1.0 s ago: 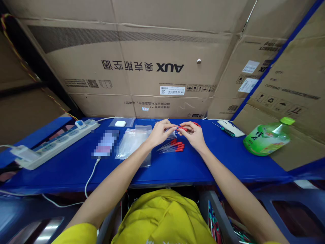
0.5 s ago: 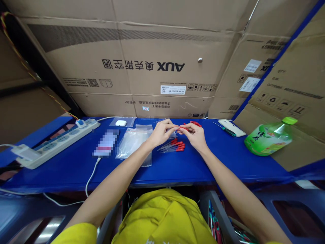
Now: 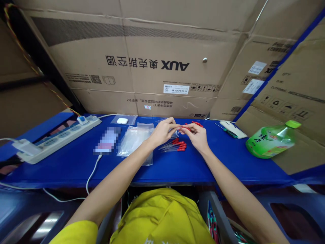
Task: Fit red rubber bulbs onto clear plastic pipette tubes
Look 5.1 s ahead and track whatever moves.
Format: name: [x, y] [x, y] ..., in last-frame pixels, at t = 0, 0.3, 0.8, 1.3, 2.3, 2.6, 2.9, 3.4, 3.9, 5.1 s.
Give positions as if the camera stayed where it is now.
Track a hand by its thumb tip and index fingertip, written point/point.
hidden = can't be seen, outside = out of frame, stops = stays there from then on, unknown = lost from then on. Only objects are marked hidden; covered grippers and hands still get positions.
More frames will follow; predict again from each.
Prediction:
red rubber bulb: [184, 126] [183, 127] [184, 126] [183, 127] [182, 128] [183, 128] [183, 128] [183, 129] [182, 129] [178, 130]
clear plastic pipette tube: [179, 126] [178, 127] [178, 126] [177, 127] [177, 127] [177, 128] [177, 128] [177, 129] [176, 129] [171, 131]
left hand: [179, 128]/[182, 129] [179, 129]/[182, 129] [180, 126]/[181, 128] [180, 127]/[181, 129] [180, 127]/[181, 129] [179, 128]/[181, 129] [179, 129]/[181, 130] [180, 130]/[182, 131] [179, 129]/[181, 130] [172, 131]/[173, 133]

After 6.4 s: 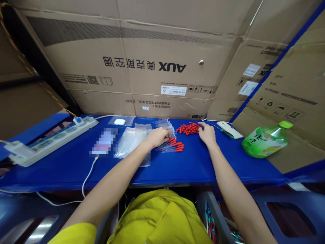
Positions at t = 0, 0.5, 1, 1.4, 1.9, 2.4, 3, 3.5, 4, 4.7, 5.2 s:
red rubber bulb: hidden [201, 124] [197, 121] [178, 131] [171, 137] [170, 137] [172, 136] [173, 135] [179, 129] stops
clear plastic pipette tube: hidden hidden hidden hidden [165, 124] [167, 124] [169, 128] [170, 129] [173, 129] stops
left hand: [166, 139]/[170, 138] [167, 138]/[169, 138] [167, 140]/[165, 139] [166, 137]/[165, 137] [165, 128]/[165, 128] [167, 127]/[170, 126] [171, 127]/[171, 129] [171, 130]/[171, 132] [175, 129]/[174, 132] [176, 128]/[179, 129] [175, 130]/[178, 131]
right hand: [200, 128]/[198, 124] [203, 127]/[200, 124] [200, 123]/[198, 119] [182, 128]/[179, 130] [173, 136]/[169, 137] [172, 137]/[167, 139] [174, 136]/[169, 137] [174, 136]/[169, 137] [182, 128]/[178, 127] [179, 129]/[178, 126] [178, 131]/[177, 130]

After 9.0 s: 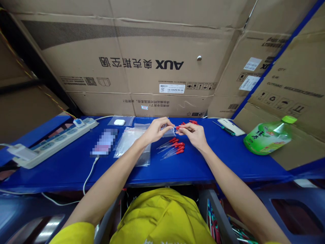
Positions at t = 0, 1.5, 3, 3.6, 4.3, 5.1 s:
red rubber bulb: [178, 127] [176, 127] [170, 137] hidden hidden hidden
clear plastic pipette tube: [173, 127] [170, 127] [163, 140] hidden hidden hidden
left hand: [174, 127]/[173, 129] [173, 129]/[173, 129] [167, 136]/[169, 137] [166, 137]/[168, 136] [165, 137]/[165, 137] [167, 126]/[171, 123]
right hand: [180, 128]/[179, 128] [177, 129]/[176, 126] [200, 128]/[198, 125] [200, 128]/[198, 122] [200, 126]/[198, 126] [200, 126]/[201, 122]

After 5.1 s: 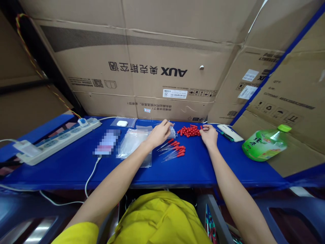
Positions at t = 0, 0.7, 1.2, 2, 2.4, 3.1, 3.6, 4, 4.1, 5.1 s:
red rubber bulb: [202, 127] [182, 131] [182, 130] [181, 129] [180, 131] stops
clear plastic pipette tube: [170, 125] [177, 130] [177, 130] [176, 129] [175, 130] [175, 130] [174, 128] stops
left hand: [169, 130]/[173, 127] [179, 131]/[181, 132] [178, 132]/[182, 131] [177, 132]/[181, 131] [176, 131]/[178, 131] [176, 131]/[179, 132] [176, 129]/[178, 129] [176, 130]/[179, 129] [176, 128]/[178, 127] [161, 117]/[160, 125]
right hand: [201, 131]/[202, 127] [181, 133]/[182, 131] [181, 133]/[181, 132] [180, 133]/[180, 131] [182, 132]/[181, 130] [181, 133]/[181, 131] [182, 131]/[181, 129] [182, 132]/[182, 129] [183, 131]/[183, 128] [178, 133]/[177, 131]

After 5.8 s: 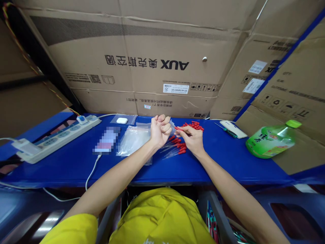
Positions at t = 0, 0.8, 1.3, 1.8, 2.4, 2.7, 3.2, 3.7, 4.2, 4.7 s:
red rubber bulb: [178, 128] [181, 124] [176, 130] [171, 133] hidden hidden hidden hidden hidden hidden
clear plastic pipette tube: [172, 125] [176, 124] [170, 131] [165, 135] hidden hidden hidden hidden hidden hidden
red rubber bulb: hidden hidden hidden hidden hidden hidden hidden [198, 121] [198, 123] [183, 125]
left hand: [160, 114]/[160, 122] [164, 115]/[164, 123] [172, 133]/[173, 132] [167, 136]/[169, 133] [167, 137]/[169, 137] [168, 136]/[167, 137] [170, 131]/[173, 129] [173, 126]/[173, 127] [173, 126]/[172, 128] [176, 125]/[174, 130]
right hand: [178, 131]/[176, 130] [182, 128]/[180, 125] [175, 131]/[175, 130] [174, 138]/[172, 138] [175, 138]/[172, 138] [174, 138]/[173, 141] [200, 123]/[197, 119] [199, 123]/[196, 120] [199, 124]/[197, 122] [182, 126]/[184, 124]

